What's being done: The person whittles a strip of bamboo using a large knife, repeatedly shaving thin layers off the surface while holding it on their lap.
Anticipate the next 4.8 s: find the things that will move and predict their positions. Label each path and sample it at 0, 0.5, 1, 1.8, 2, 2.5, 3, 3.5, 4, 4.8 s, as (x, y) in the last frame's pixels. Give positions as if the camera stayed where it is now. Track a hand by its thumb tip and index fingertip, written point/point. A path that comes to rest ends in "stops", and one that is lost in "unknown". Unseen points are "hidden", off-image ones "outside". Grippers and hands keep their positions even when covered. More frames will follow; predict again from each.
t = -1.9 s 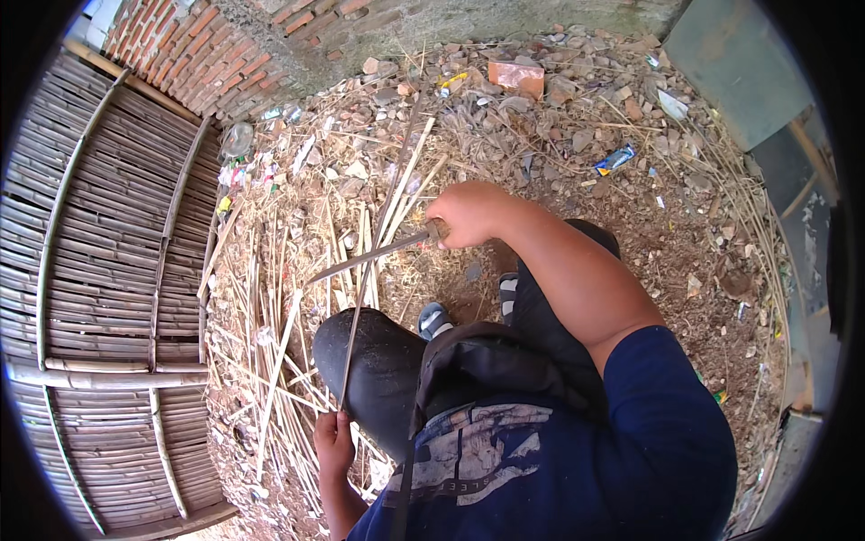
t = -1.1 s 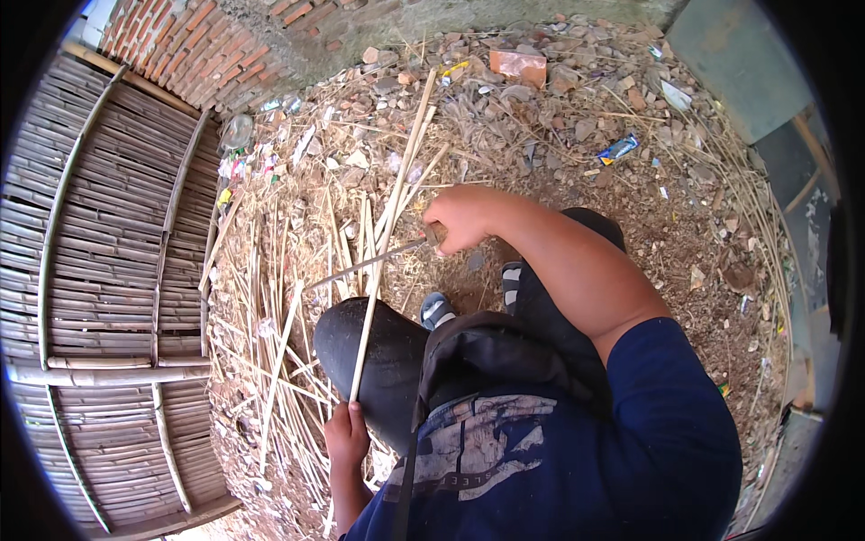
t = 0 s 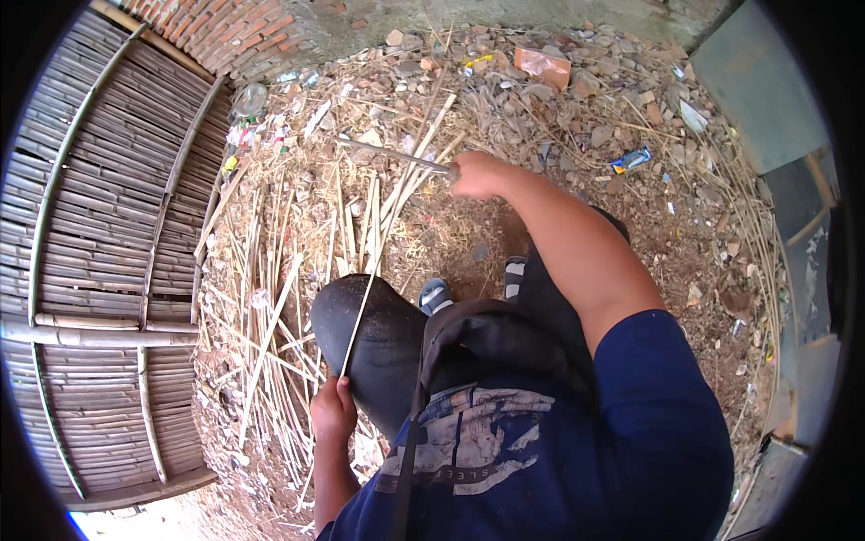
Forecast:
large knife: (409, 158) (401, 175) (401, 177) (392, 211) (388, 197) (386, 239) (389, 213) (383, 243) (388, 224) (386, 225)
left hand: (343, 379)/(340, 393) (339, 378)/(338, 389) (338, 379)/(336, 390) (337, 375)/(336, 389) (335, 378)/(334, 394) (347, 378)/(345, 391) (353, 377)/(349, 390) (349, 393)/(347, 404) (345, 395)/(346, 407) (341, 401)/(338, 411)
right hand: (457, 199)/(456, 189) (460, 203)/(454, 196) (453, 204)/(451, 198) (454, 219)/(447, 214) (457, 210)/(449, 204) (452, 223)/(443, 222) (457, 218)/(450, 214) (454, 233)/(445, 226) (461, 211)/(451, 200) (460, 215)/(452, 211)

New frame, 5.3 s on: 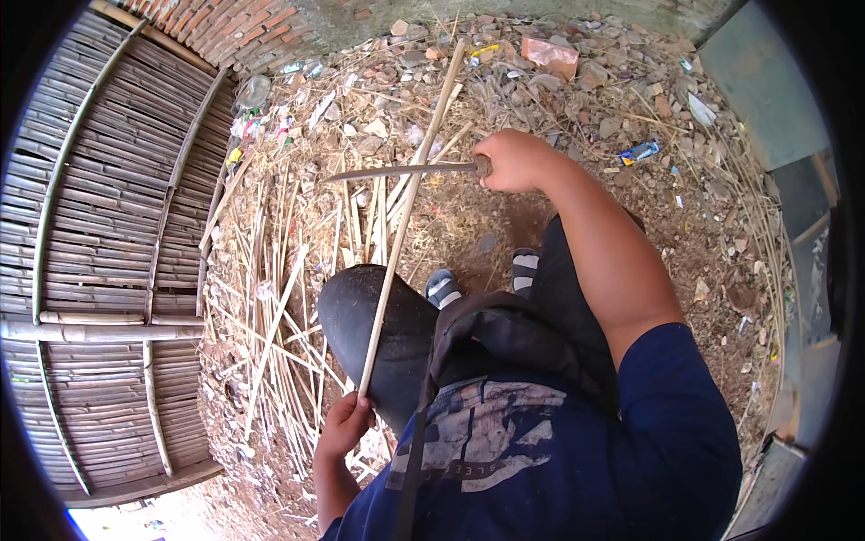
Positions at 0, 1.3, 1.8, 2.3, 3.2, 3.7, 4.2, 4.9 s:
large knife: (422, 168) (427, 153) (476, 104) (435, 118) (460, 73) (435, 136) (404, 205) (409, 171)
long bamboo strip: (388, 281) (379, 286) (386, 280) (393, 277) (385, 272) (393, 252) (392, 251) (377, 237)
left hand: (364, 396)/(370, 408) (358, 383)/(364, 400) (356, 380)/(358, 394) (373, 385)/(365, 389) (364, 387)/(358, 395) (363, 363)/(360, 370) (359, 359)/(356, 370) (348, 360)/(343, 379)
right hand: (487, 182)/(484, 168) (468, 199)/(472, 187) (476, 157)/(483, 155) (462, 152)/(481, 163) (478, 122)/(487, 133) (470, 185)/(478, 155) (469, 213)/(474, 194) (472, 195)/(477, 181)

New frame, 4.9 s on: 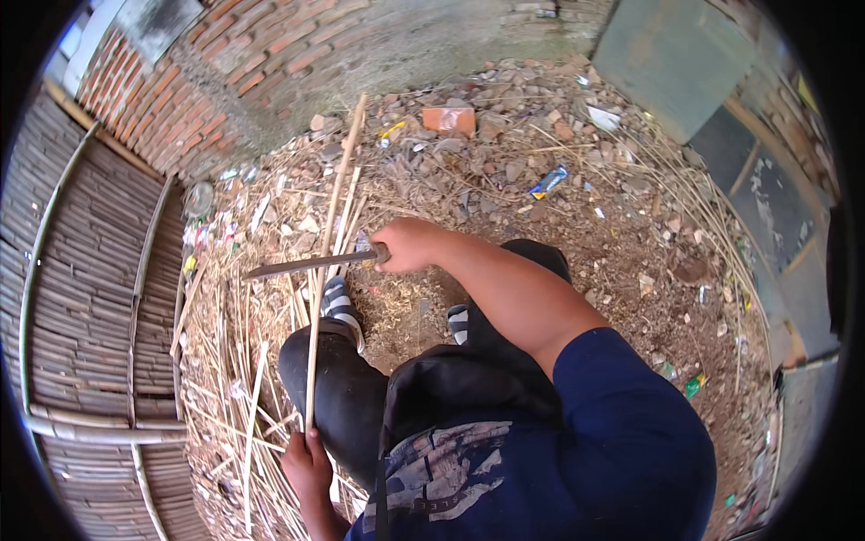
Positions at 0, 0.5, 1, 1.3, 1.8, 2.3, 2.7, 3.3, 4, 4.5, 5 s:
large knife: (328, 261) (335, 265) (336, 263) (335, 263) (331, 271) (330, 282) (341, 255) (346, 280) (338, 260) (334, 260) (337, 307)
long bamboo strip: (315, 322) (314, 323) (315, 324) (315, 326) (316, 331) (316, 335) (326, 341) (324, 341) (317, 338) (317, 338) (317, 349)
left hand: (311, 430)/(311, 448) (307, 432)/(307, 450) (309, 431)/(309, 448) (311, 432)/(311, 449) (313, 429)/(313, 445) (317, 428)/(315, 445) (317, 427)/(313, 444) (322, 421)/(319, 438) (317, 417)/(317, 435) (320, 414)/(317, 435) (336, 415)/(320, 437)
right hand: (384, 271)/(387, 257) (389, 274)/(391, 260) (389, 275)/(392, 261) (385, 277)/(387, 262) (385, 276)/(387, 264) (388, 284)/(382, 271) (391, 268)/(389, 260) (394, 273)/(391, 260) (391, 272)/(387, 261) (390, 278)/(386, 260) (388, 291)/(387, 276)

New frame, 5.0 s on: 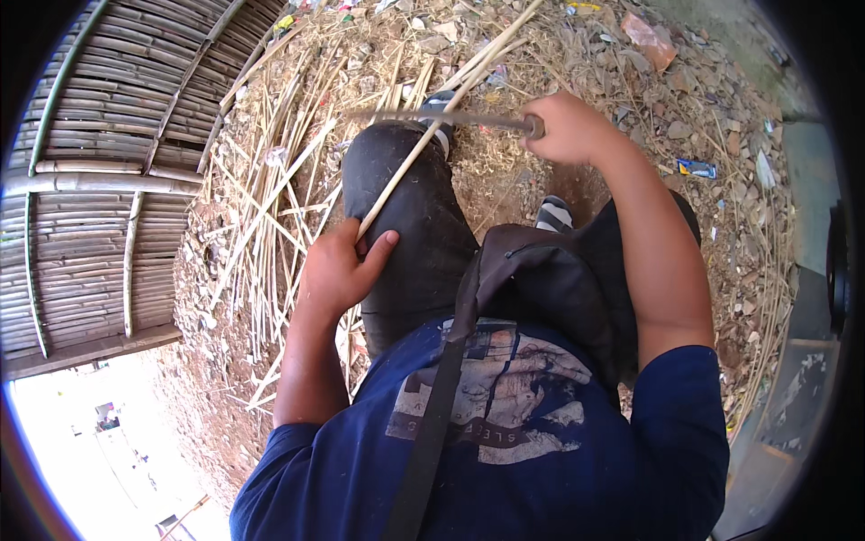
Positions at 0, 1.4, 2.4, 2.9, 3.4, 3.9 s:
large knife: (462, 118) (517, 61) (562, 51) (560, 58) (561, 38) (640, 36)
long bamboo strip: (419, 149) (427, 146) (434, 147) (434, 145) (436, 140) (469, 164)
left hand: (395, 236)/(358, 251) (397, 240)/(358, 248) (396, 241)/(356, 246) (398, 241)/(357, 248) (395, 246)/(358, 249) (361, 279)/(341, 283)
right hand: (534, 139)/(539, 124) (548, 113)/(557, 111) (569, 114)/(576, 113) (575, 115)/(582, 108) (567, 103)/(577, 105) (606, 60)/(598, 59)

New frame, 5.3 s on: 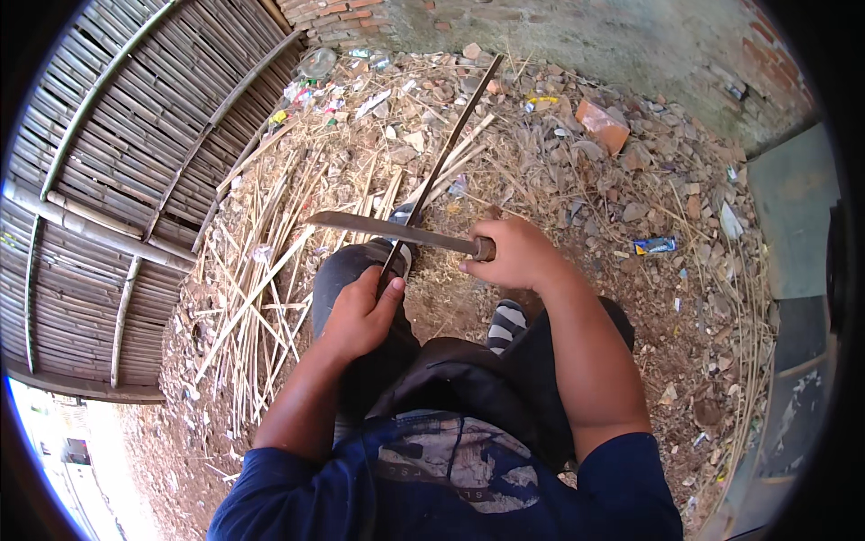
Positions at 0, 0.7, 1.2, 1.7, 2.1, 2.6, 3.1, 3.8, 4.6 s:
large knife: (416, 235) (411, 239) (447, 199) (433, 227) (437, 241) (443, 236) (428, 225) (414, 236) (399, 248)
long bamboo strip: (393, 257) (403, 262) (374, 285) (402, 264) (409, 268) (397, 278) (389, 270) (390, 264) (397, 267)
left hand: (400, 281)/(386, 289) (404, 274)/(388, 285) (372, 305)/(358, 310) (398, 281)/(387, 293) (403, 283)/(393, 293) (392, 286)/(385, 294) (387, 282)/(381, 288) (387, 279)/(381, 280) (390, 275)/(380, 279)
right hand: (464, 268)/(478, 247) (468, 258)/(477, 243) (489, 250)/(501, 235) (475, 257)/(493, 239) (479, 266)/(492, 248) (471, 265)/(481, 247) (458, 258)/(469, 238) (461, 269)/(466, 252) (456, 263)/(456, 249)

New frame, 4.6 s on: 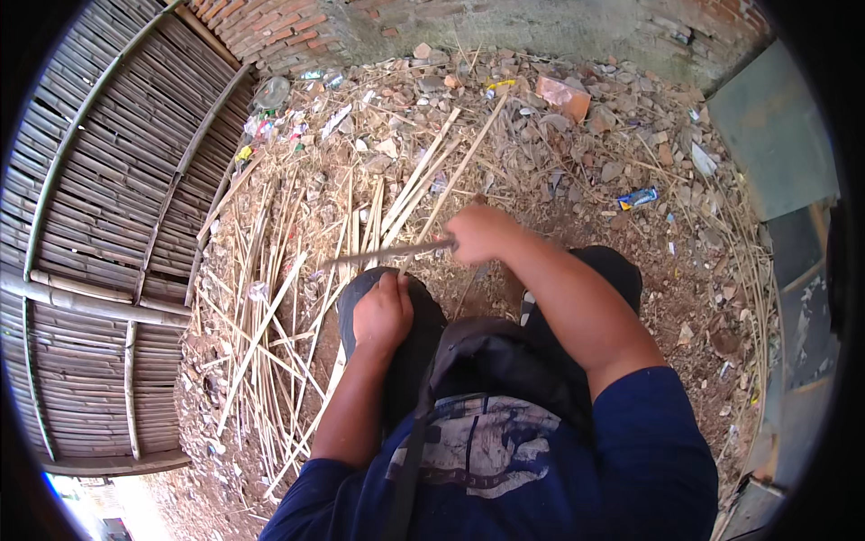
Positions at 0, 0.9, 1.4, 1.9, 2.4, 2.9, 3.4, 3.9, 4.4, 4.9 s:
large knife: (403, 250) (451, 160) (458, 159) (443, 179) (437, 197) (440, 166) (455, 152) (458, 145) (455, 151) (456, 143)
right hand: (463, 252)/(458, 240) (484, 208)/(488, 197) (494, 208)/(499, 200) (494, 214)/(495, 197) (493, 210)/(499, 195) (492, 202)/(490, 198) (497, 196)/(495, 189) (503, 196)/(499, 187) (500, 195)/(499, 187) (495, 191)/(501, 183)

